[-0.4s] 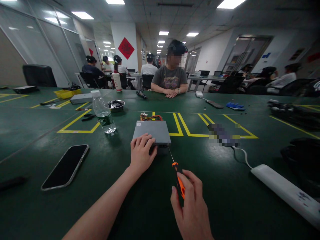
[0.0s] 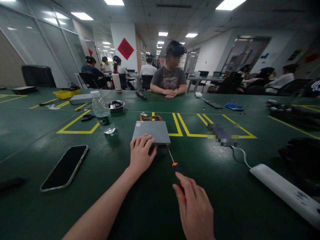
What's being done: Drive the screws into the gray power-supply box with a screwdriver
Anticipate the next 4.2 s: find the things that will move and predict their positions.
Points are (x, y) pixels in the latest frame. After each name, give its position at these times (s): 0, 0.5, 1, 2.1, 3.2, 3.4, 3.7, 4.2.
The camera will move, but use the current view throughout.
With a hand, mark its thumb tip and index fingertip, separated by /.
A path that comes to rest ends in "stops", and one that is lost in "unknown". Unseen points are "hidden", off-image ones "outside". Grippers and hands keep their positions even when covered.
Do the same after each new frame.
right hand: (176, 186)/(175, 174) (177, 186)/(176, 175) (178, 185)/(181, 178) (179, 186)/(177, 177) (176, 186)/(177, 174) (179, 186)/(172, 177) (178, 185)/(175, 174) (178, 181)/(179, 178)

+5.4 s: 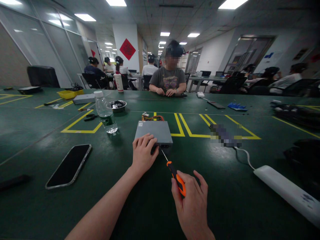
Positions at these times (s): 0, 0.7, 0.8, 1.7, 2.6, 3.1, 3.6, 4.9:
orange and black screwdriver: (173, 171) (164, 170) (163, 172) (164, 170) (167, 169) (167, 168) (165, 168) (163, 170)
right hand: (176, 180)/(175, 174) (167, 189)/(157, 186) (160, 198)/(157, 191) (166, 201)/(164, 190) (169, 200)/(169, 185) (169, 198)/(168, 184) (168, 200)/(164, 185) (163, 201)/(163, 190)

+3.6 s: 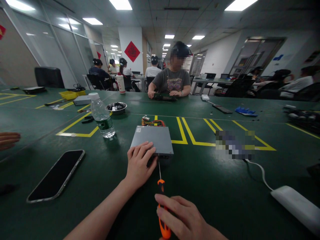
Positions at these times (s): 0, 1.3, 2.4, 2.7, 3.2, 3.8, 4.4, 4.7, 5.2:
right hand: (163, 239)/(159, 214) outside/(157, 220) outside/(151, 219) outside/(159, 222) outside/(158, 217) (157, 239)/(153, 219) (160, 239)/(157, 221) (158, 235)/(151, 217) (157, 239)/(153, 221)

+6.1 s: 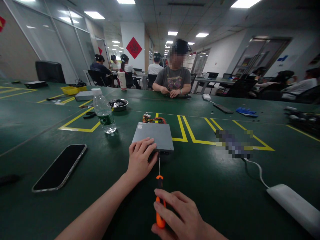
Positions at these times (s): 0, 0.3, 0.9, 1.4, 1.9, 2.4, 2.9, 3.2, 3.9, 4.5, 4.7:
orange and black screwdriver: (160, 185) (160, 185) (159, 185) (158, 186) (170, 198) (178, 187) stops
right hand: (158, 226)/(156, 208) (159, 230)/(156, 205) (157, 227)/(154, 207) (154, 229)/(152, 206) (178, 228)/(169, 230) (181, 228)/(179, 213) (182, 227)/(178, 210) (176, 231)/(174, 210) (181, 236)/(171, 207) (180, 234)/(176, 209) (182, 238)/(178, 204)

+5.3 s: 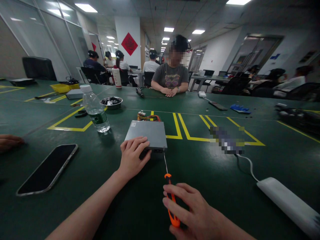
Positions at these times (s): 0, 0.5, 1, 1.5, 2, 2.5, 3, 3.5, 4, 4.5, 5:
orange and black screwdriver: (169, 184) (167, 185) (168, 185) (168, 185) (166, 185) (167, 185) (165, 185) (168, 185) (169, 184) (162, 186) (157, 185)
right hand: (175, 231)/(164, 202) (170, 230)/(161, 204) (171, 228)/(161, 204) (172, 226)/(163, 206) (167, 228)/(160, 205) (169, 234)/(161, 206) (168, 232)/(160, 206) (169, 229)/(166, 205) (171, 227)/(168, 208) (164, 234)/(163, 207) (156, 231)/(156, 205)

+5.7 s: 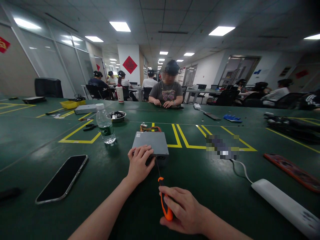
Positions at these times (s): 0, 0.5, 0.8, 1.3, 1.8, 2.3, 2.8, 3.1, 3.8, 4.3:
right hand: (165, 223)/(162, 200) (160, 229)/(155, 205) (159, 223)/(158, 206) (158, 222)/(159, 207) (158, 221)/(159, 206) (158, 224)/(156, 204) (160, 222)/(157, 201) (160, 219)/(159, 202) (161, 218)/(154, 204) (160, 219)/(154, 204)

